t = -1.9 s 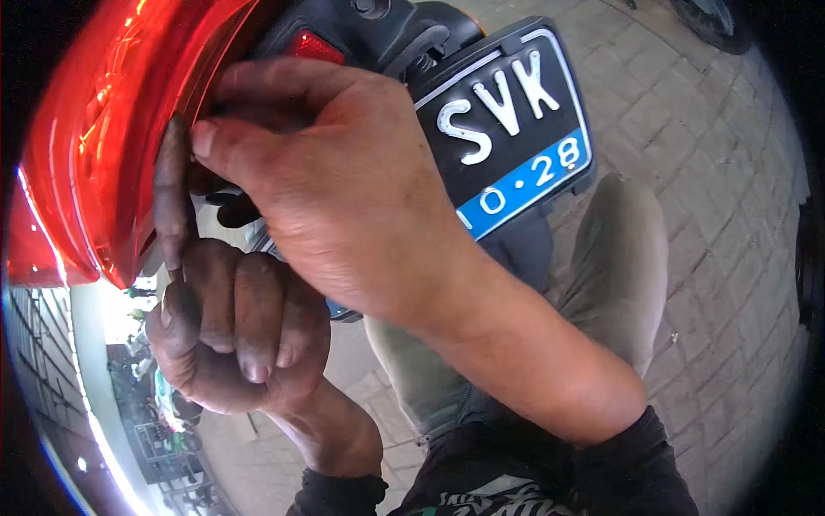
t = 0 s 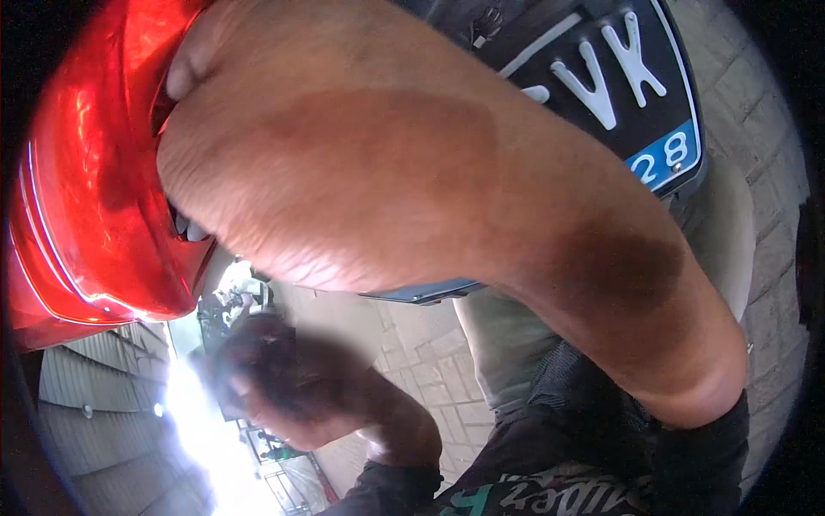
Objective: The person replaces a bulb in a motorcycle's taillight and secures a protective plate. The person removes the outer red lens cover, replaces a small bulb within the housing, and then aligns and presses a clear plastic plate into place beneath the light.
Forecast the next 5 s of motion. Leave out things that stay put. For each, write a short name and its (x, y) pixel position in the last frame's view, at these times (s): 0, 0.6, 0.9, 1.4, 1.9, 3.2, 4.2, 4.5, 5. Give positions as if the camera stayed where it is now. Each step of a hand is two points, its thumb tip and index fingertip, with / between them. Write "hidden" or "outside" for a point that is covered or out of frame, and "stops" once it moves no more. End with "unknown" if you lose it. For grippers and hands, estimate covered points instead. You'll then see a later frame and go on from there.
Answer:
small clear ribbed plastic plate: hidden (201, 117) (215, 127) (191, 127) (194, 124) hidden hidden hidden hidden
left hand: (234, 379)/(199, 351) (166, 372)/(143, 357) (182, 385)/(157, 368) (151, 373)/(129, 355) (146, 376)/(122, 351) (279, 155)/(309, 83) (319, 109)/(348, 53) (320, 156)/(331, 99) (320, 145)/(323, 98)
right hand: (219, 196)/(214, 185) (210, 256)/(196, 219) (177, 271)/(173, 220) (184, 260)/(194, 163) (184, 265)/(218, 146) (196, 88)/(264, 83) (299, 9)/(309, 7) (287, 1)/(293, 22) outside/(340, 15)

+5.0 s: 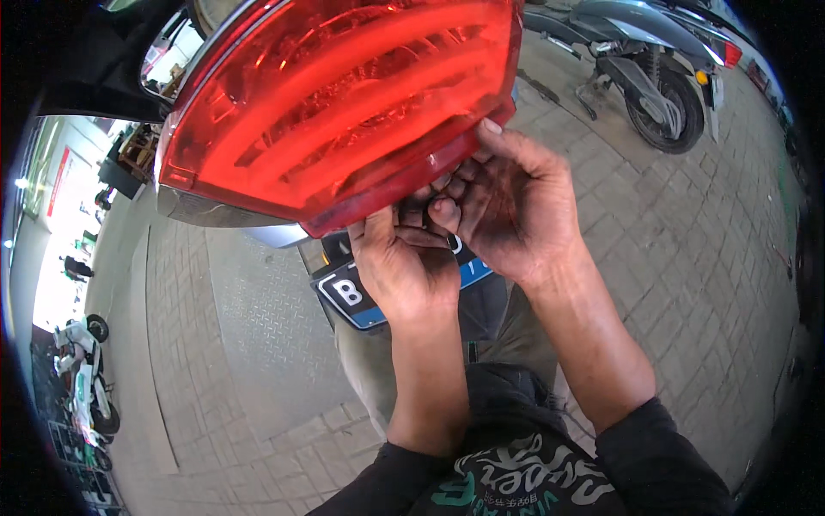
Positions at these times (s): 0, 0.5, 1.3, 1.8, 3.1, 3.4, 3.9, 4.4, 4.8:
small clear ribbed plastic plate: hidden hidden hidden hidden (388, 147) (389, 152) (403, 156) (393, 137) (383, 141)
left hand: (377, 187)/(381, 159) (381, 184)/(391, 146) (409, 198)/(403, 168) (414, 202)/(386, 151) (348, 212)/(347, 142) (382, 215)/(370, 162) (289, 197)/(261, 157) (280, 195)/(272, 129) (294, 187)/(287, 120)
right hand: (492, 124)/(458, 130) (500, 125)/(461, 133) (518, 115)/(463, 119) (530, 97)/(467, 105) (519, 85)/(459, 106) (537, 94)/(465, 107) (489, 119)/(455, 122) (453, 109)/(434, 109) (429, 104)/(423, 113)

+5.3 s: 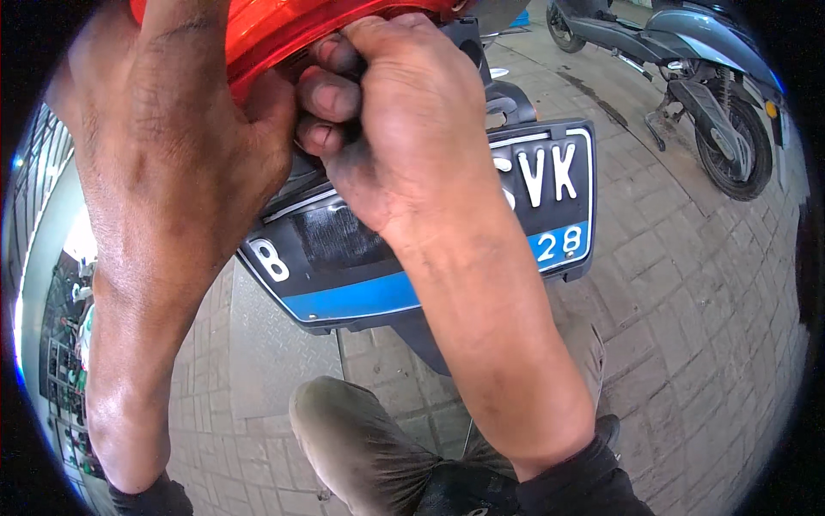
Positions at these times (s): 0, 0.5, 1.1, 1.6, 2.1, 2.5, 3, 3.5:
small clear ribbed plastic plate: (307, 58) (352, 24) (340, 37) (354, 31) (371, 31) (373, 18) (370, 21) (378, 14)
left hand: (246, 106)/(209, 10) (248, 97)/outside (243, 98)/outside (256, 88)/outside (254, 95)/outside (246, 108)/outside (235, 117)/outside (265, 117)/outside
right hand: outside/(357, 6) outside (378, 13)/(360, 11) outside (399, 105)/(417, 27) (350, 147)/(357, 59) (353, 121)/(374, 43) (399, 136)/(382, 59)

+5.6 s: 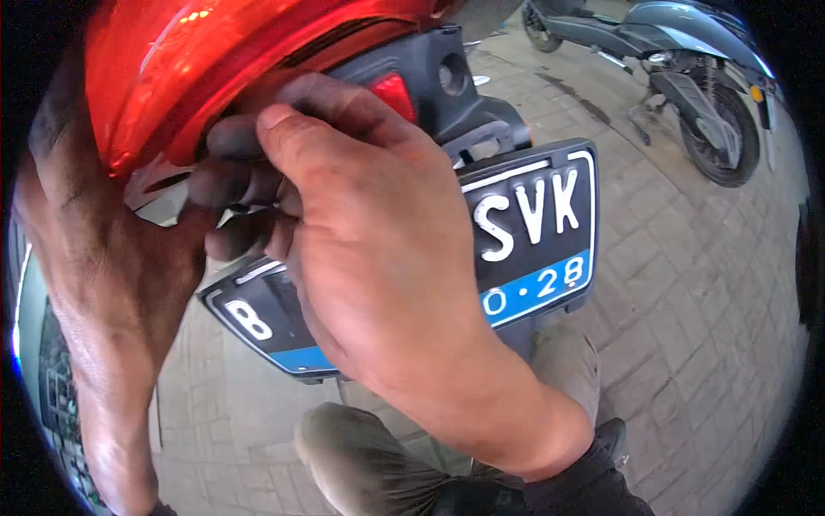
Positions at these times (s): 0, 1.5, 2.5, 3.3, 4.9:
small clear ribbed plastic plate: (322, 43) hidden (267, 109) (299, 85) hidden
right hand: (279, 111)/(258, 101) (310, 192)/(300, 166) (358, 102)/(341, 78) (353, 54)/(328, 22) (369, 133)/(347, 90)

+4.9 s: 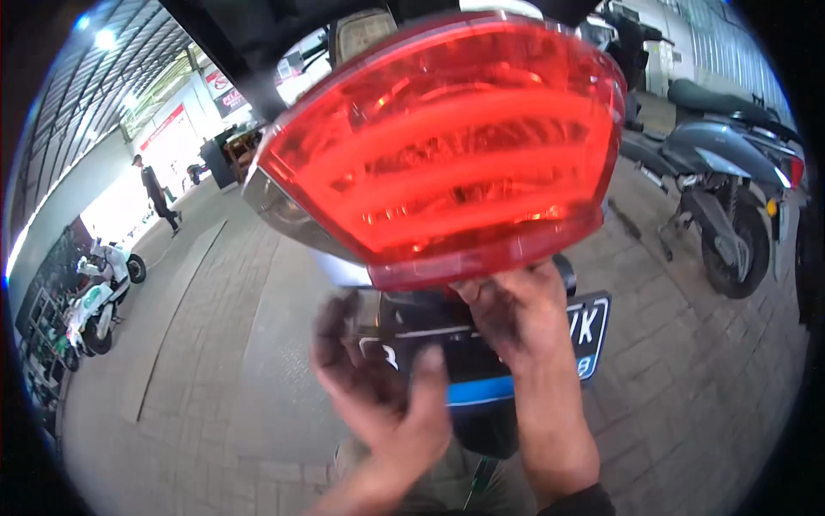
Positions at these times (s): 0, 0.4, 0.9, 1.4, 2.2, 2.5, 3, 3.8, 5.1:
left hand: (430, 329)/(351, 282) (369, 280)/(426, 257) (368, 286)/(438, 265) (357, 287)/(440, 264) (356, 287)/(457, 256) (353, 285)/(449, 254) (361, 282)/(446, 253) (399, 286)/(451, 251) (503, 233)/(507, 231)
right hand: (504, 261)/(496, 231) (516, 259)/(504, 223) (525, 259)/(504, 228) (537, 251)/(521, 224) (621, 253)/(554, 216) (613, 217)/(546, 200) (598, 234)/(547, 221) (592, 224)/(535, 205) (577, 229)/(544, 235)

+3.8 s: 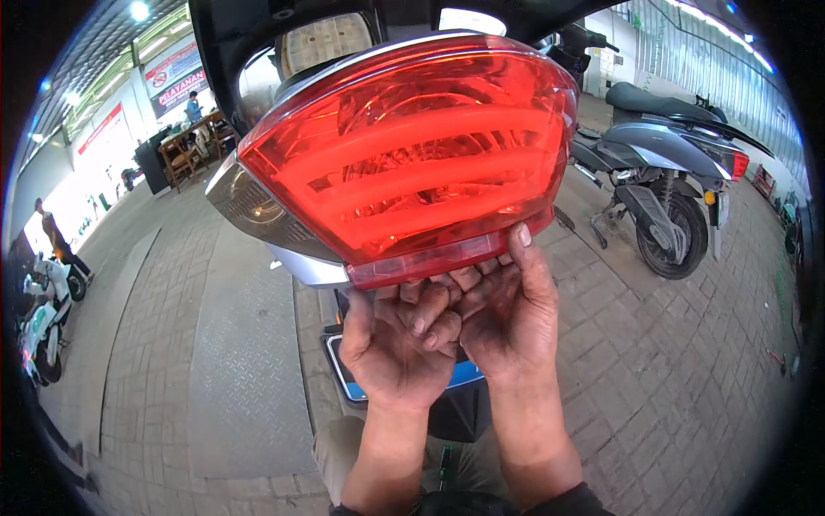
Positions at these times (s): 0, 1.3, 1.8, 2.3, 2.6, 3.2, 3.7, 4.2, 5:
left hand: (348, 294)/(395, 257) (442, 236)/(444, 233) (413, 242)/(410, 230) (390, 280)/(398, 258) (392, 291)/(394, 260) (325, 301)/(386, 266) (312, 287)/(393, 257) (310, 299)/(384, 258) (310, 308)/(397, 250)
right hand: (530, 227)/(474, 211) (514, 231)/(482, 236) (512, 232)/(482, 224) (511, 232)/(482, 221) (511, 232)/(480, 222) (488, 249)/(452, 226) (474, 241)/(450, 228) (481, 251)/(434, 233) (529, 255)/(473, 220)

